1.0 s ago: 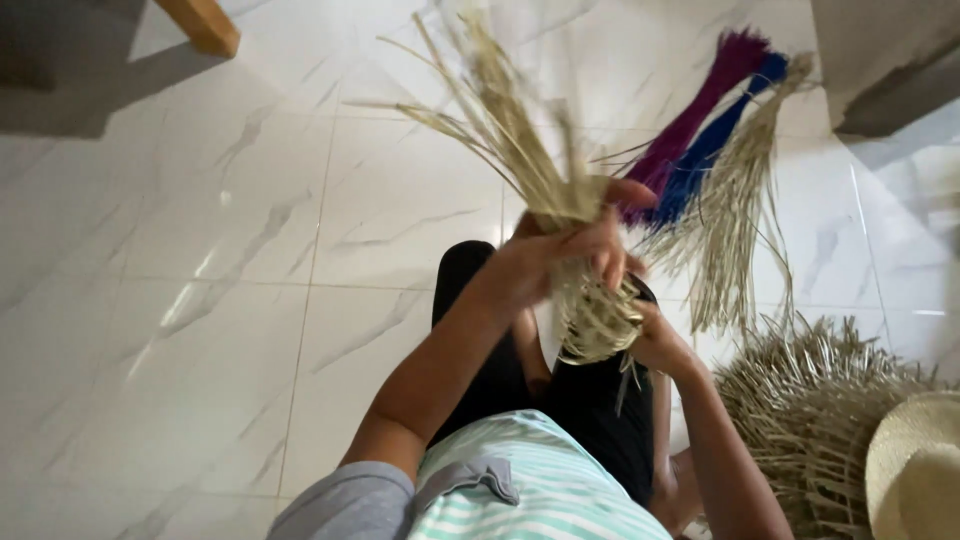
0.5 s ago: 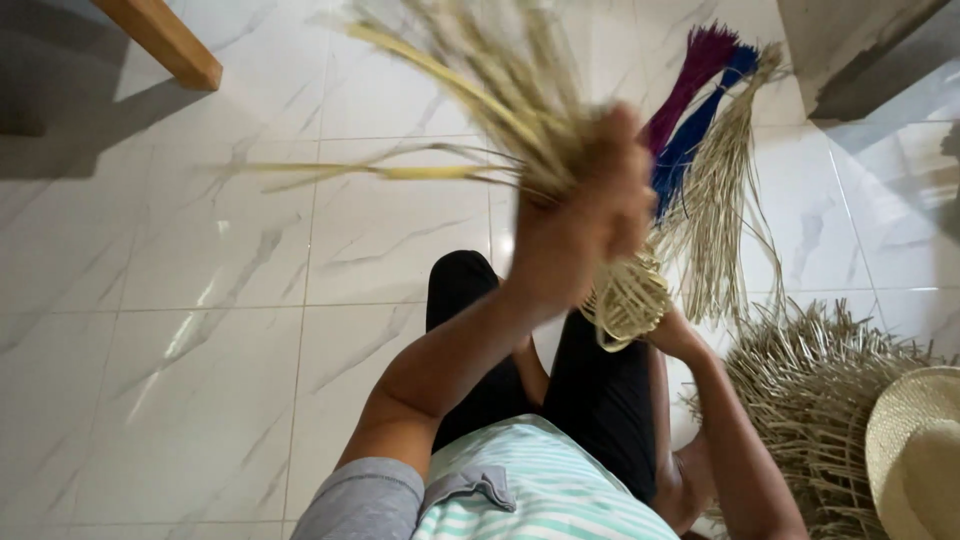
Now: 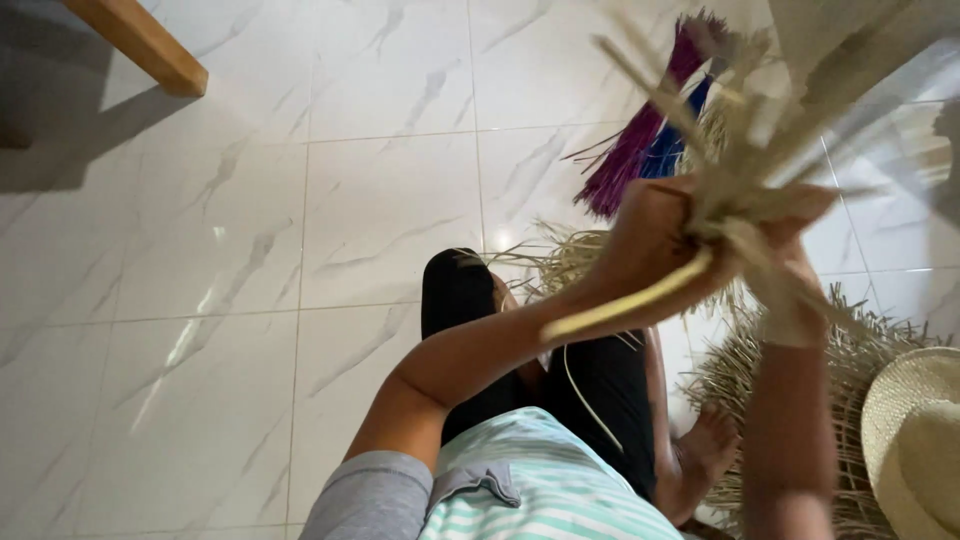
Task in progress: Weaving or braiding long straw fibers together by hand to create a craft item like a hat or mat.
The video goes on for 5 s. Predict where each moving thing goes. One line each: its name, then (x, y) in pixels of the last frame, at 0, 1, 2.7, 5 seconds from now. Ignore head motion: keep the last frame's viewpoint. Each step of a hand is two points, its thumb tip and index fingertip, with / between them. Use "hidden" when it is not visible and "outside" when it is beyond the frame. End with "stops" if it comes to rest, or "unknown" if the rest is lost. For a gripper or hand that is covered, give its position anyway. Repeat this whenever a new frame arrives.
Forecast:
loose bunch of natural straw fibers: (705, 233) (555, 235) (204, 171) (488, 245)
left hand: (721, 219)/(724, 241) (572, 61)/(568, 111) (216, 96)/(194, 91) (547, 241)/(541, 240)
right hand: (747, 260)/(736, 233) (584, 367)/(525, 330) (802, 281)/(805, 264) unknown

